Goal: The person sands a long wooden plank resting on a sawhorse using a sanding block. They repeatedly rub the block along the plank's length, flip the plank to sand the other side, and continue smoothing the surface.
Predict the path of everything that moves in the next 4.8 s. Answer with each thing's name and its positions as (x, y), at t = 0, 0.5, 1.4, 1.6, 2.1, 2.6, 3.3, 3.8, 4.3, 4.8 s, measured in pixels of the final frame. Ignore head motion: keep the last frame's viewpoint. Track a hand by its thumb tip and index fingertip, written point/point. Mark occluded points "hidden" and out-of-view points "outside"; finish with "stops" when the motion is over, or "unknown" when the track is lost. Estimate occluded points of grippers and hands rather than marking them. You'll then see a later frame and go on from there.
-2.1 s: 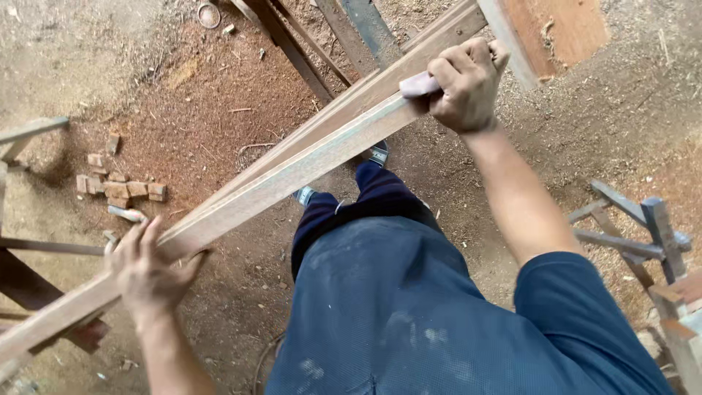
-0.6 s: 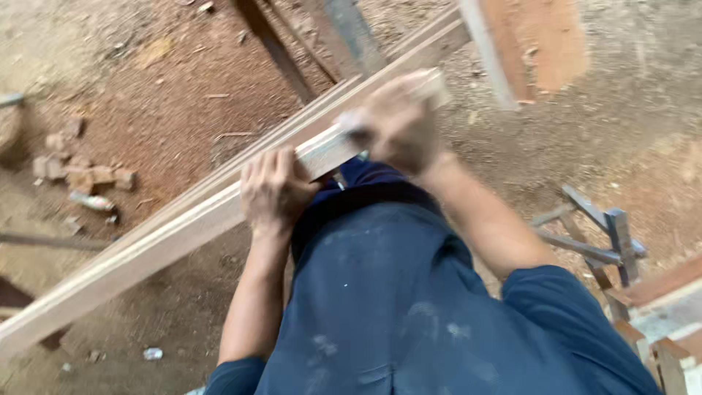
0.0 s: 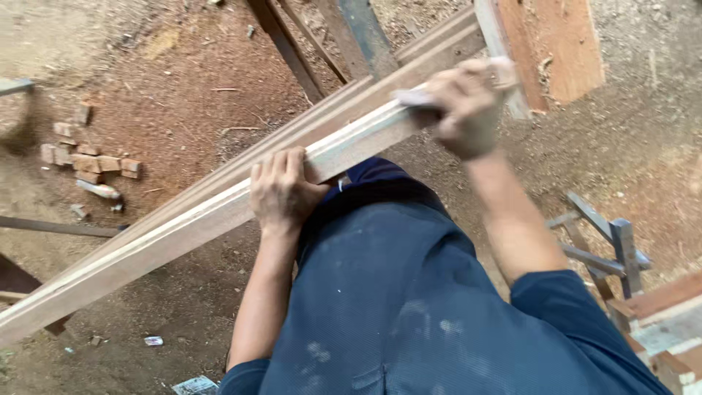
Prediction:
long pale wooden plank: (241, 204) (231, 209) (225, 204) (220, 210) (198, 231) (154, 237) (155, 221) (165, 208) (171, 200) (161, 196)
folded sandpaper block: (419, 100) (404, 111) (376, 100) (346, 140) (422, 55) (177, 237) (224, 191) (215, 189) (221, 181) (238, 146)
left hand: (310, 161)/(301, 154) (321, 168)/(297, 156) (326, 165)/(300, 148) (320, 175)/(300, 147) (209, 239)/(171, 216) (191, 232)/(147, 222) (171, 259)/(120, 199) (164, 250)/(129, 190) (182, 237)/(139, 186) (168, 232)/(123, 181)
right hand: (403, 102)/(401, 99) (381, 112)/(381, 110) (382, 116)/(366, 105) (362, 127)/(342, 117) (428, 55)/(423, 37) (202, 225)/(171, 215) (226, 195)/(219, 177) (218, 195)/(212, 174) (237, 180)/(221, 166) (257, 143)/(244, 118)

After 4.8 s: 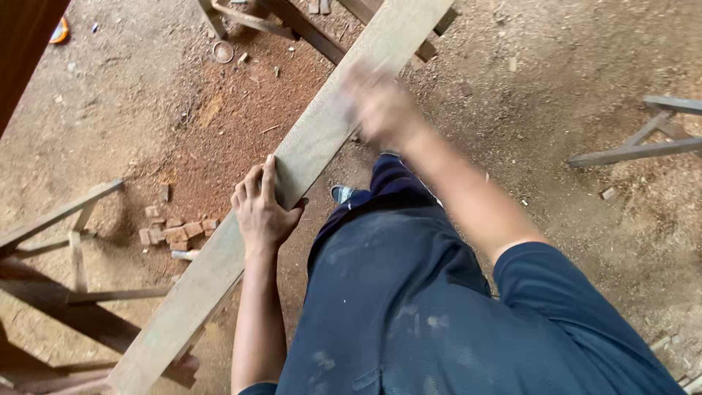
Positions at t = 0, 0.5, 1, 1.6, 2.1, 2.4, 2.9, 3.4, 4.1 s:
long pale wooden plank: (294, 167) (286, 167) (286, 176) (280, 171) (281, 169) (286, 169) (305, 152) (304, 140) (319, 127)
folded sandpaper block: (353, 99) (348, 94) (399, 39) (358, 50) (321, 125) (362, 98) outside outside outside
left hand: (304, 204)/(265, 156) (307, 189)/(263, 153) (275, 154)/(273, 156) (266, 152)/(264, 152) (269, 155)/(264, 154) (340, 158)/(298, 118) (365, 152)/(328, 93) (422, 82)/(366, 9) (430, 67)/outside
right hand: (371, 89)/(354, 69) (366, 94)/(343, 73) (379, 78)/(367, 60) (348, 101)/(337, 58) (335, 97)/(323, 62) (392, 3)/(390, 3) outside outside outside

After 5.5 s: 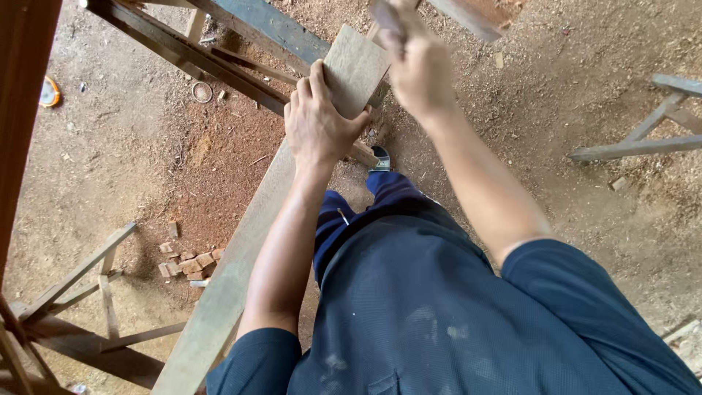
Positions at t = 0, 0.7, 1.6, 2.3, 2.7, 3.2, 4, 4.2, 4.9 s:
long pale wooden plank: (269, 200) (227, 220) (215, 265) (208, 269) (199, 273) (220, 235) (215, 240) stops
folded sandpaper block: (387, 18) (269, 152) (262, 217) (269, 131) (218, 263) (234, 223) (191, 311) (199, 279) (197, 284)
left hand: (366, 115)/(309, 59) (221, 238)/(169, 218) (213, 241)/(203, 229) (199, 246)/(193, 225) (228, 268)/(195, 244) (239, 241)/(224, 218) (194, 317)/(186, 303) (202, 275)/(197, 271) (197, 291)/(200, 281)
right hand: (379, 33)/outside (300, 150)/(287, 134) (274, 234)/(256, 181) (264, 178)/(257, 120) (238, 275)/(202, 245) (222, 186)/(199, 159) (209, 195)/(194, 171) (208, 196)/(193, 172) (202, 198)/(189, 174)

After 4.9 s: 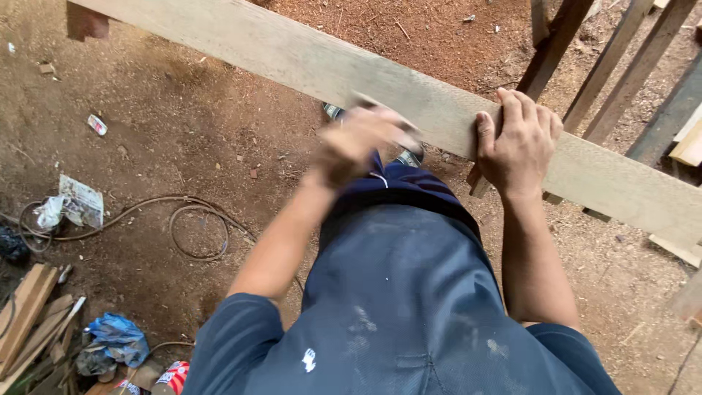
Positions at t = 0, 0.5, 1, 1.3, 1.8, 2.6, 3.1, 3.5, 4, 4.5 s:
long pale wooden plank: (411, 103) (406, 98) (399, 92) (398, 87) (396, 91) (403, 84) (385, 92) (422, 106) (450, 132) (452, 123)
folded sandpaper block: (389, 118) (353, 96) (306, 70) (378, 101) (353, 97) (152, 36) (134, 36) (156, 22) (159, 24) (177, 37)
left hand: (381, 121)/(392, 121) (347, 105)/(360, 106) (305, 69)/(321, 65) (353, 90)/(369, 87) (321, 82)/(343, 85) (186, 45)/(216, 44) (178, 49)/(209, 47) (175, 36)/(200, 32) (145, 18)/(164, 11) (149, 33)/(159, 20)
right hand: (482, 111)/(506, 91) (475, 108)/(498, 83) (468, 101)/(490, 77) (466, 100)/(489, 76) (468, 98)/(495, 64) (435, 120)/(475, 52) (356, 132)/(388, 51) (369, 135)/(406, 59) (364, 93)/(392, 62) (360, 93)/(399, 61)

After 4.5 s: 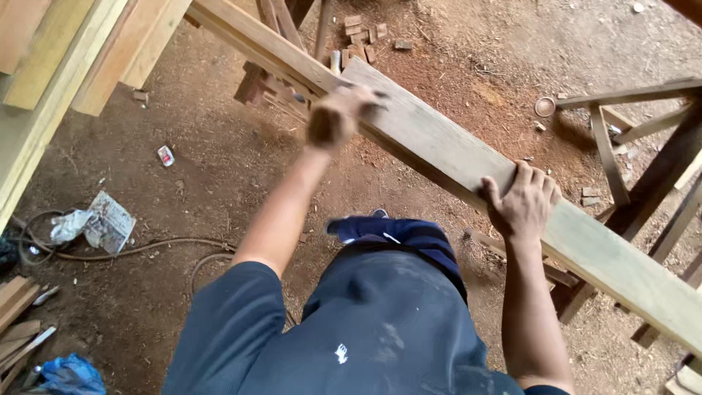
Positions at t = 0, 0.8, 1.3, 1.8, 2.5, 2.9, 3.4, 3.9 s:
long pale wooden plank: (554, 225) (583, 225) (570, 212) (565, 211) (564, 209) (558, 205) (571, 216) (606, 240)
folded sandpaper block: (367, 100) (377, 90) (383, 73) (387, 60) (415, 100) (452, 114) (476, 148) (493, 152)
left hand: (352, 92)/(358, 85) (364, 88)/(368, 84) (378, 64)/(383, 64) (385, 56)/(388, 55) (411, 98)/(428, 92) (458, 122)/(470, 131) (474, 150)/(485, 147) (485, 158)/(490, 159)
right hand: (487, 179)/(524, 165) (468, 198)/(519, 138) (468, 187)/(512, 130) (468, 187)/(509, 128) (469, 186)/(511, 127) (468, 180)/(514, 126) (481, 188)/(511, 138) (449, 181)/(487, 142)

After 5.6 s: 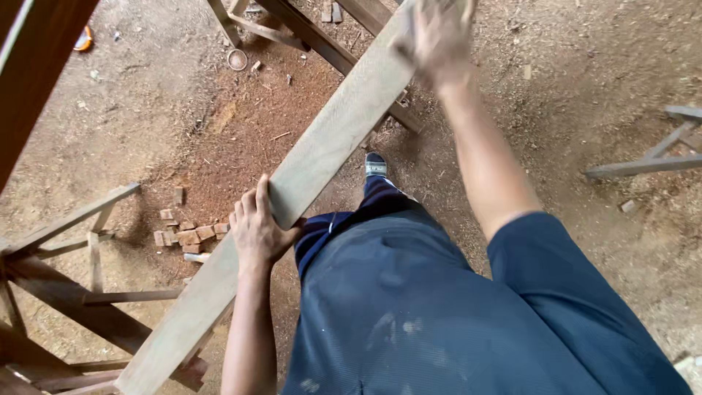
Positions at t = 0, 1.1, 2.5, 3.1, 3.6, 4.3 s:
long pale wooden plank: (302, 178) (300, 188) (268, 197) (272, 190) (271, 196) (280, 197)
folded sandpaper block: (408, 31) (328, 136) (353, 96) (370, 72) (383, 45) (315, 133)
left hand: (303, 229)/(262, 177) (289, 243)/(263, 195) (329, 181)/(299, 130) (331, 183)/(300, 132) (327, 181)/(292, 130) (329, 175)/(303, 140)
right hand: (374, 59)/outside (328, 183)/(334, 126) (381, 95)/(371, 87) (390, 92)/(376, 83) (380, 99)/(365, 88) (352, 139)/(335, 132)

